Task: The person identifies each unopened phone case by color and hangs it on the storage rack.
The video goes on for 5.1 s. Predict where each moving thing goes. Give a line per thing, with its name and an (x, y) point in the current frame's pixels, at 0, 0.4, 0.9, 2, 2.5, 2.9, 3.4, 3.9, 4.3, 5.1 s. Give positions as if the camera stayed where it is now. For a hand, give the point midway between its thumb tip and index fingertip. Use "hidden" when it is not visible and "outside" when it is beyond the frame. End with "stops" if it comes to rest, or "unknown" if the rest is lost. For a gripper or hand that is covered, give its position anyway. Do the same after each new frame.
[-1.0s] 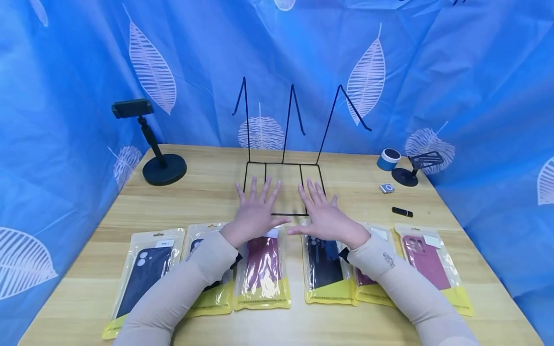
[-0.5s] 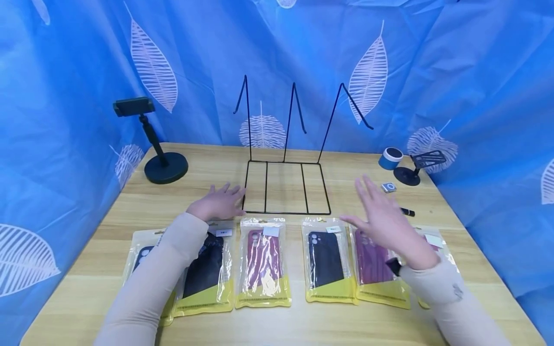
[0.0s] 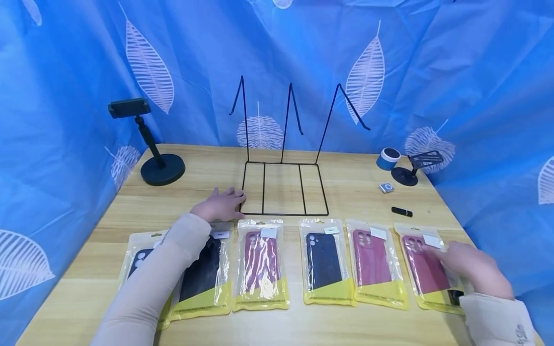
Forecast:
pink phone case in yellow pouch: (428, 267) (428, 265) (430, 267) (369, 166) (360, 162) (356, 155) (347, 143) (342, 134) (338, 126) (336, 121)
right hand: (440, 254) (440, 258) (445, 255) (384, 154) (372, 146) (367, 141) (359, 128) (354, 124) (350, 118) (347, 112)

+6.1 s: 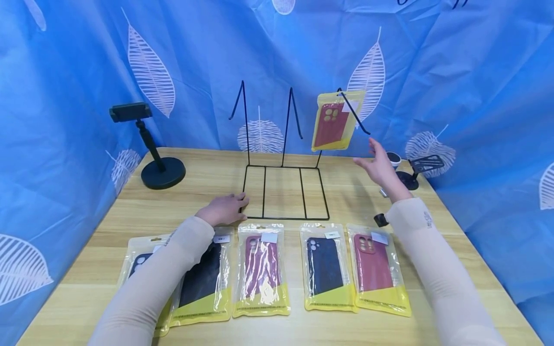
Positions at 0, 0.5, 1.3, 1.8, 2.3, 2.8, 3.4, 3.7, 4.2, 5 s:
pink phone case in yellow pouch: (377, 267) (377, 267) (376, 272) (376, 273) (379, 251) (374, 237) (365, 196) (364, 183) (360, 170) (351, 159)
right hand: (362, 147) (375, 225) (382, 237) (388, 235) (391, 207) (390, 201) (390, 169) (391, 144) (391, 132) (380, 118)

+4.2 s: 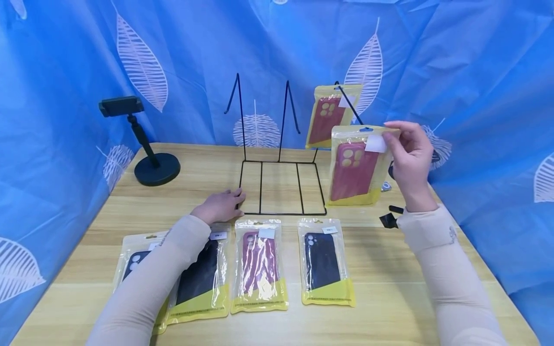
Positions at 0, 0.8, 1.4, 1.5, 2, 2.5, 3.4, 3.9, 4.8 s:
pink phone case in yellow pouch: (358, 166) (349, 154) (342, 144) (340, 142) (338, 135) (335, 128) (331, 120) stops
right hand: (390, 127) (379, 113) (371, 105) (370, 103) (365, 95) (362, 90) (367, 102) (351, 149) (326, 223)

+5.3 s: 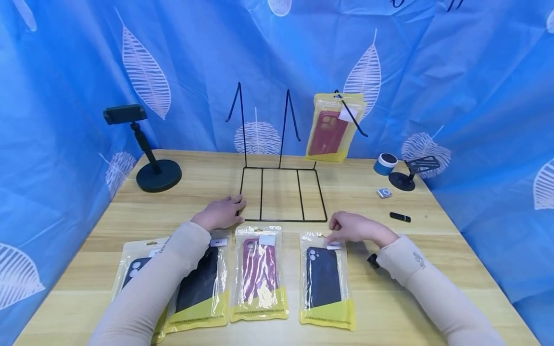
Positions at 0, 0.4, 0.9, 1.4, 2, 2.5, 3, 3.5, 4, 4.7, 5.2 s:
dark navy phone case in yellow pouch: (325, 279) (325, 279) (324, 250) (351, 189) (364, 168) (355, 164) (345, 152) (336, 140) (334, 134) stops
right hand: (331, 238) (341, 243) (346, 210) (382, 168) (403, 131) (385, 131) (374, 120) (365, 109) (363, 105) (380, 128) (382, 163)

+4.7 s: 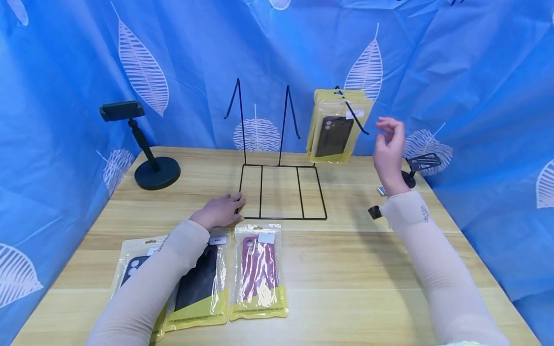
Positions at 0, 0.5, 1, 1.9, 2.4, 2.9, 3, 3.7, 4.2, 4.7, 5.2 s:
pink phone case in yellow pouch: (259, 270) (259, 270) (259, 270) (259, 270) (259, 270) (259, 270) (260, 273) (265, 276) (279, 240) (288, 192) (291, 179)
right hand: (381, 126) (383, 161) (325, 207) (311, 212) (313, 211) unknown

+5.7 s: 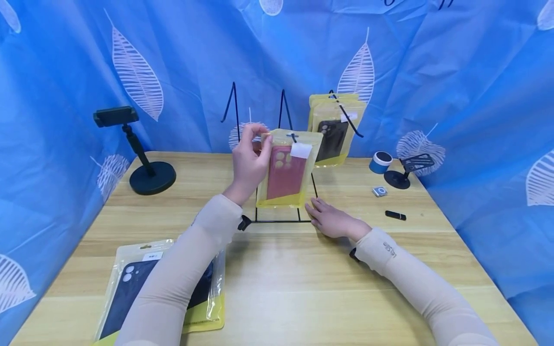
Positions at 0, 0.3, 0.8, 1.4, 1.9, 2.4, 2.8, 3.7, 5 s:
pink phone case in yellow pouch: (287, 169) (287, 156) (285, 146) (281, 135) (280, 130) stops
left hand: (269, 133) (271, 122) (270, 110) (267, 97) (267, 92) (266, 92) (255, 127) (226, 222) (195, 248)

